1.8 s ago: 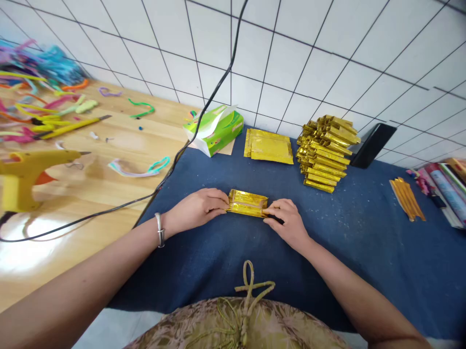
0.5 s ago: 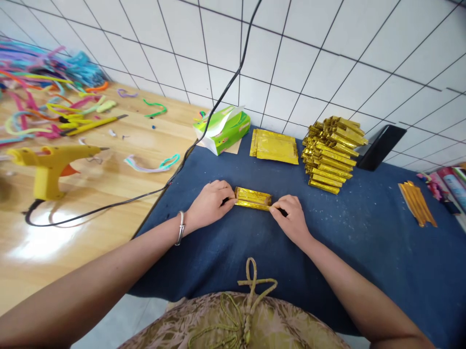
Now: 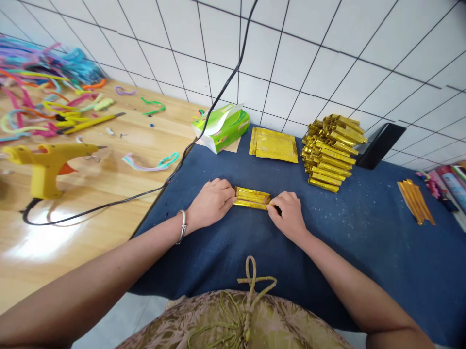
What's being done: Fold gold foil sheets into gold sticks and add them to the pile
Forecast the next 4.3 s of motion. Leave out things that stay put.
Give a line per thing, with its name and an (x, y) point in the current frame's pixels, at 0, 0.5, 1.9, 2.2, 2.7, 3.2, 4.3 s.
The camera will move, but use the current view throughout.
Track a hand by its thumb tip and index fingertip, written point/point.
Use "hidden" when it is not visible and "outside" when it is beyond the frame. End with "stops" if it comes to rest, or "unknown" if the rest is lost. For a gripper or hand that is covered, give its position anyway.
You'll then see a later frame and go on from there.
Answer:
left hand: (235, 199)/(232, 201) (235, 199)/(232, 198) (236, 192)/(235, 191) (237, 190)/(239, 181) (237, 185)/(235, 186) (232, 187)/(235, 191) (235, 190)/(237, 192)
right hand: (270, 206)/(271, 210) (271, 207)/(274, 205) (274, 201)/(273, 195) (269, 200)/(269, 201) (269, 195)/(267, 195) (273, 201)/(266, 200) (269, 199)/(266, 200)

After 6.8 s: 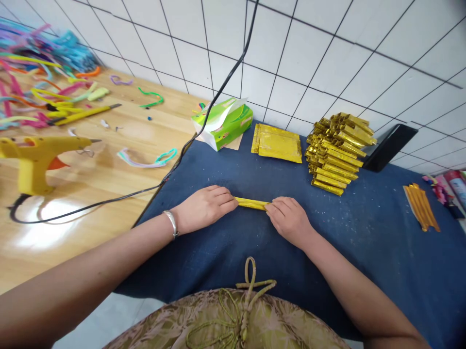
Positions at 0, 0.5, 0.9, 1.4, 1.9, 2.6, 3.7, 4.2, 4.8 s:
gold foil sheet: (251, 204) (252, 203) (251, 202) (254, 205) (305, 213) (309, 215) (286, 180) (283, 189) (278, 196)
left hand: (231, 209)/(237, 206) (237, 200)/(237, 200) (238, 199)/(238, 198) (237, 204)/(236, 204) (294, 213)/(295, 212) (301, 214)/(303, 214) (283, 182)/(282, 177) (281, 190)/(283, 190) (283, 192)/(280, 197)
right hand: (272, 214)/(265, 210) (270, 205)/(268, 208) (271, 204)/(268, 202) (271, 210)/(270, 207) (312, 222)/(310, 213) (320, 218)/(313, 219) (293, 186)/(287, 185) (284, 193)/(279, 192) (283, 199)/(282, 199)

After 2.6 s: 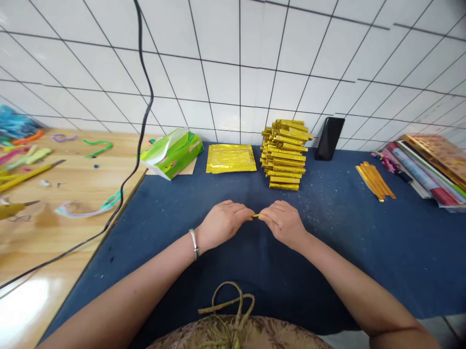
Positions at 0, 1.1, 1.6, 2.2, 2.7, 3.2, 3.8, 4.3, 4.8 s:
gold foil sheet: (256, 216) (229, 189) (229, 199) (227, 206) (229, 206) (229, 203) (230, 199) (229, 196) (225, 193)
left hand: (247, 218)/(252, 216) (221, 192)/(222, 188) (224, 200)/(227, 199) (224, 201)/(227, 206) (225, 209)/(230, 209) (225, 203)/(231, 205) (223, 199)/(224, 201) (217, 196)/(219, 197) (211, 191)/(214, 194)
right hand: (262, 217)/(261, 219) (240, 193)/(238, 193) (231, 202)/(231, 202) (234, 207)/(236, 207) (235, 206)/(238, 208) (237, 203)/(240, 206) (237, 202)/(239, 204) (239, 199)/(241, 201) (241, 198)/(240, 194)

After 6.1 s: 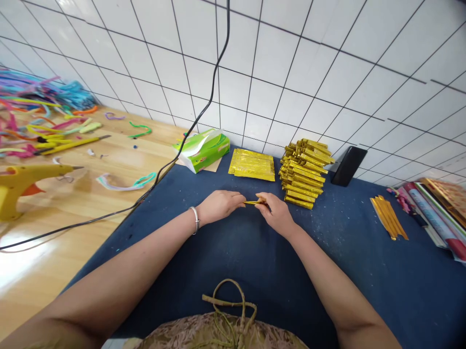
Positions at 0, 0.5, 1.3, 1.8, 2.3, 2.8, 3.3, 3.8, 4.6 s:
gold foil sheet: (252, 203) (252, 203) (250, 200) (251, 204) (248, 199) (244, 196) (244, 193) (241, 192) (245, 211)
left hand: (244, 206)/(242, 205) (247, 206)/(245, 206) (235, 199)/(242, 201) (246, 205)/(249, 203) (238, 199)/(236, 199) (232, 194)/(234, 192) (229, 188)/(231, 189) (229, 182)/(232, 183) (250, 210)/(248, 216)

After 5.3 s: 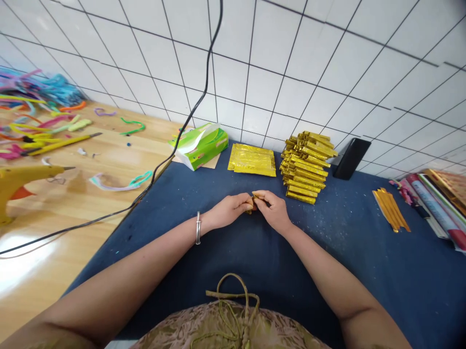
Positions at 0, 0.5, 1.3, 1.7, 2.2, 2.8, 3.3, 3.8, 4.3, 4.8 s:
gold foil sheet: (253, 204) (245, 201) (242, 189) (250, 201) stops
left hand: (251, 205)/(252, 210) (247, 195)/(245, 198) (240, 189)/(240, 183) (249, 197)/(253, 194) (250, 201)/(253, 198) (251, 200)/(255, 197) stops
right hand: (258, 200)/(253, 194) (254, 202)/(246, 202) (254, 207)/(246, 195) (244, 212)/(250, 204) (248, 207)/(249, 207) (248, 207)/(247, 199) (252, 204)/(252, 207) stops

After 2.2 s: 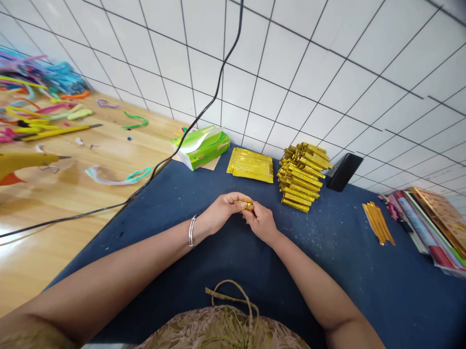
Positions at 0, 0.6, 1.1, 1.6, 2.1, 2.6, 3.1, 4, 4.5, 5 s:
right hand: (244, 211)/(245, 210) (245, 211)/(244, 203) (249, 208)/(249, 211) (248, 210)/(247, 211) (248, 210)/(247, 211) (248, 209)/(247, 209) (248, 208)/(246, 205) (245, 214)/(244, 204) (251, 210)/(249, 199) (251, 208)/(248, 201)

